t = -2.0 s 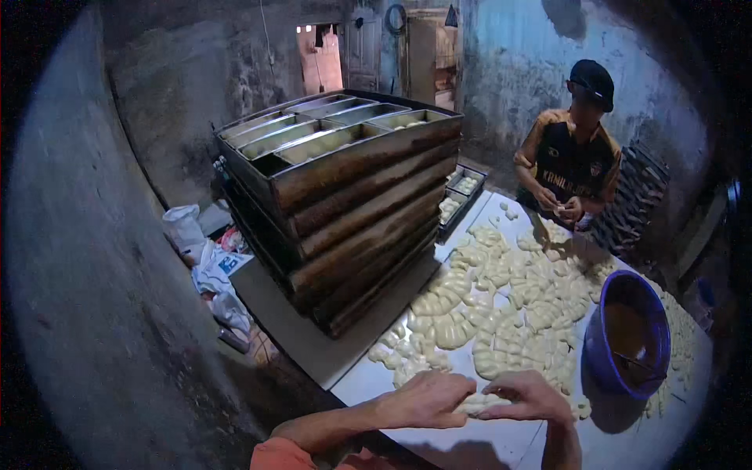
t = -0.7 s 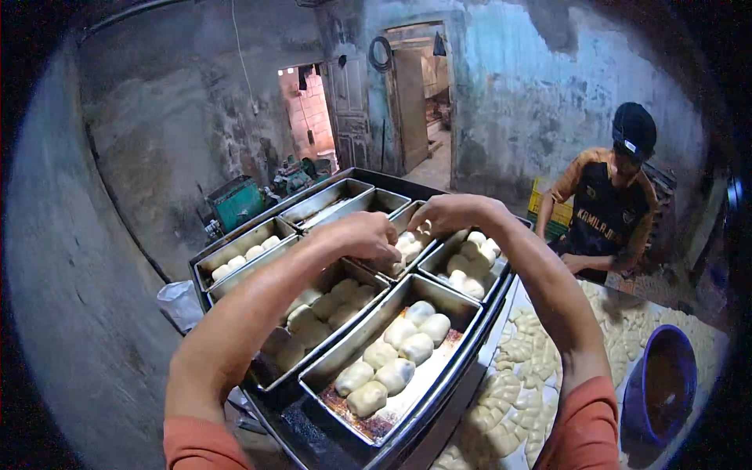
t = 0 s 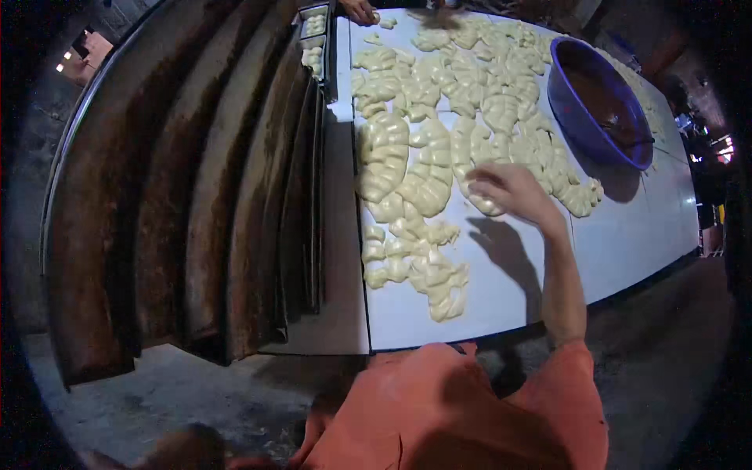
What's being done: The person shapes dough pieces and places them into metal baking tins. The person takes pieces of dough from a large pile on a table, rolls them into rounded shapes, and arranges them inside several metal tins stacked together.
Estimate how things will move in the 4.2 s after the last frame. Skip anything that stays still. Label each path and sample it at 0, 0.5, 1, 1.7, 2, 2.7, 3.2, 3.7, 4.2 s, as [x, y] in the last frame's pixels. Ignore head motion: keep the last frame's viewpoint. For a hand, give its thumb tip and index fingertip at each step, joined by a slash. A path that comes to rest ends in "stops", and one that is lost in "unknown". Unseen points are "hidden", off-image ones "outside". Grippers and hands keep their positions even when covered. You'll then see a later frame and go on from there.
filled dough ball: hidden [428, 242] [573, 208] [514, 241] [506, 243] [503, 241] [543, 277] [545, 229] [575, 222]
left hand: [224, 457]/[217, 411] [429, 260]/[416, 242] [430, 241]/[425, 221] [509, 241]/[492, 213] [517, 256]/[487, 221] [503, 241]/[494, 238] [492, 238]/[486, 233] [491, 259]/[466, 204] [591, 233]/[567, 189]
right hand: [474, 187]/[475, 176] [438, 240]/[443, 230] [581, 213]/[576, 185] [515, 249]/[508, 220] [509, 245]/[497, 236] [508, 246]/[507, 238] [539, 284]/[533, 281] [545, 231]/[539, 223] [588, 208]/[580, 201]

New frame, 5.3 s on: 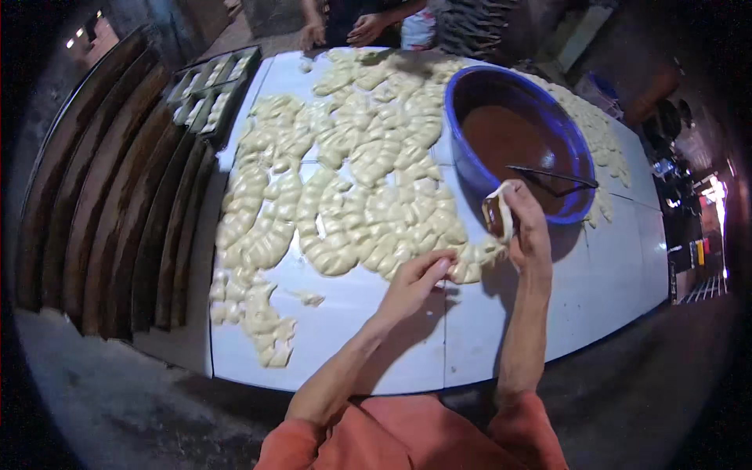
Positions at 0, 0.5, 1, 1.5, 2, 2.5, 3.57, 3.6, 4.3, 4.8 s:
filled dough ball: [498, 211] [369, 279] [351, 301] [348, 310] [335, 331] hidden hidden hidden hidden hidden
small dough scrap: [308, 298] [308, 298] [308, 298] [308, 298] [308, 298] hidden hidden hidden [300, 314] [302, 316]
left hand: [447, 261]/[453, 254] [358, 276]/[365, 271] [349, 277]/[356, 270] [345, 300]/[356, 291] [338, 317]/[346, 312] [275, 333]/[263, 313] [301, 327]/[293, 313] [301, 326]/[293, 314] [301, 330]/[291, 313] [296, 324]/[295, 313]
right hand: [509, 188]/[502, 188] [376, 296]/[377, 263] [357, 283]/[352, 283] [354, 302]/[361, 294] [347, 330]/[347, 317] [316, 303]/[311, 286] [307, 308]/[310, 299] [303, 313]/[306, 300] [297, 317]/[298, 309] [295, 319]/[300, 309]

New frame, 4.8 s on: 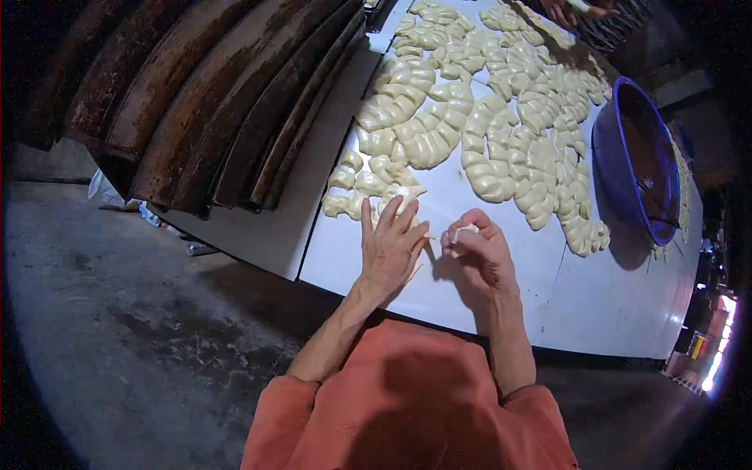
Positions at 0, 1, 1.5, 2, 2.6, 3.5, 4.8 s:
small dough scrap: [465, 233] [477, 221] [488, 224] [469, 226] [475, 226] stops
filled dough ball: hidden hidden hidden hidden [387, 263] [433, 272] [564, 257]
left hand: [425, 240]/[426, 227] [465, 227]/[461, 207] [478, 233]/[475, 222] [417, 213]/[410, 192] [362, 248]/[367, 234] [416, 278]/[421, 262] [580, 277]/[563, 211]
right hand: [457, 234]/[459, 224] [481, 223]/[480, 213] [489, 234]/[487, 226] [477, 231]/[479, 217] [392, 287]/[392, 262] [427, 276]/[428, 266] [589, 249]/[582, 238]

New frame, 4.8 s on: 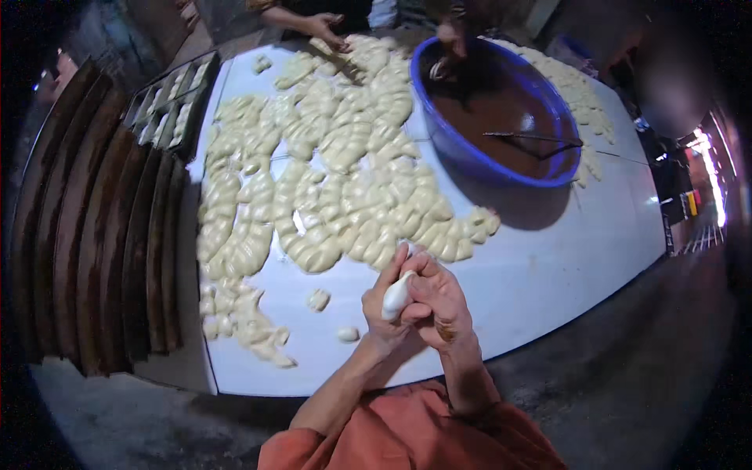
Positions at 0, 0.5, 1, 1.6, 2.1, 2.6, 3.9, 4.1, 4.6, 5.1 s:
filled dough ball: [397, 297] [483, 157] [496, 152] [370, 256] [342, 281] [342, 291] [342, 320] stops
filled dough ball: hidden hidden hidden hidden hidden hidden [291, 344] [288, 342] [334, 393] [345, 338]
left hand: [423, 310]/[390, 244] [401, 292]/[397, 271] [433, 270]/[431, 257] [353, 259]/[358, 250] [332, 263]/[337, 255] [335, 294]/[343, 281] [284, 352]/[276, 344] [287, 356]/[275, 337] [305, 354]/[297, 337] [349, 345]/[343, 321]
right hand: [416, 277]/[408, 268] [482, 156]/[484, 156] [492, 126]/[490, 131] [364, 276]/[369, 239] [347, 298]/[340, 275] [344, 282]/[353, 279] [285, 349]/[289, 340] [285, 352]/[290, 341] [327, 394]/[330, 384] [342, 328]/[348, 321]

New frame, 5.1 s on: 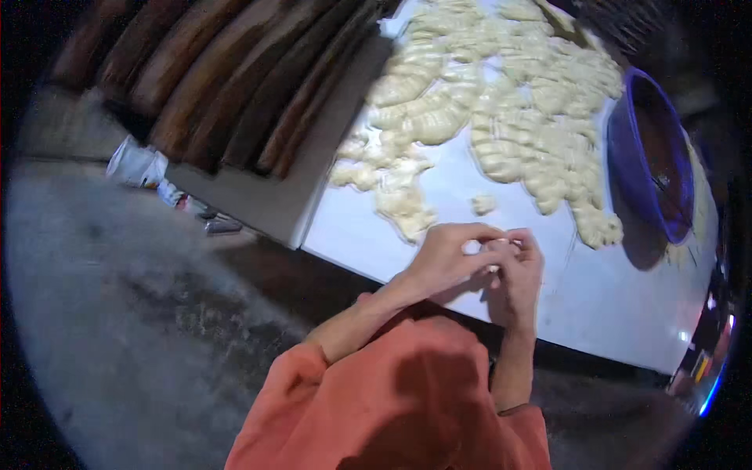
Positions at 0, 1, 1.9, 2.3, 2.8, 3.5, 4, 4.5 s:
filled dough ball: [491, 253] [637, 177] [557, 207] [531, 202] [540, 209] [519, 238] [498, 255] [507, 254]
left hand: [498, 261]/[495, 236] [563, 235]/[559, 221] [544, 197]/[544, 198] [533, 198]/[526, 190] [535, 208]/[534, 205] [524, 232]/[525, 233] [442, 212]/[442, 198] [371, 211]/[368, 200]
right hand: [494, 242]/[500, 239] [643, 172]/[642, 173] [569, 211]/[570, 201] [533, 210]/[535, 199] [521, 219]/[533, 210] [524, 228]/[529, 229] [508, 260]/[510, 252] [437, 231]/[447, 209]

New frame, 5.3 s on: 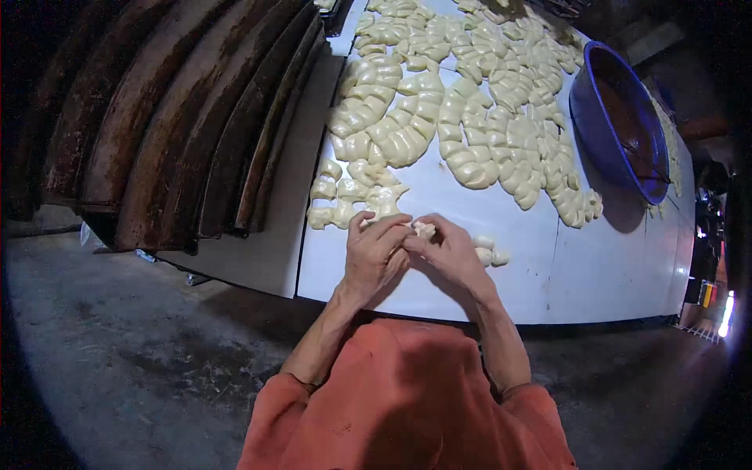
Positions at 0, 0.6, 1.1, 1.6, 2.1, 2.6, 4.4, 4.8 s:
filled dough ball: hidden [433, 236] [462, 229] [526, 228] [627, 192] [613, 161] [526, 226] [520, 227]
left hand: [413, 246]/[410, 234] [414, 246]/[414, 237] [436, 268]/[425, 199] [520, 232]/[491, 172] [600, 248]/[588, 202] [560, 243]/[554, 230] [523, 212]/[526, 207] [520, 216]/[517, 211]
right hand: [418, 229]/[421, 229] [423, 243]/[423, 239] [474, 238]/[463, 213] [523, 233]/[525, 216] [637, 191]/[635, 181] [612, 157]/[609, 162] [530, 217]/[536, 208] [525, 231]/[534, 209]

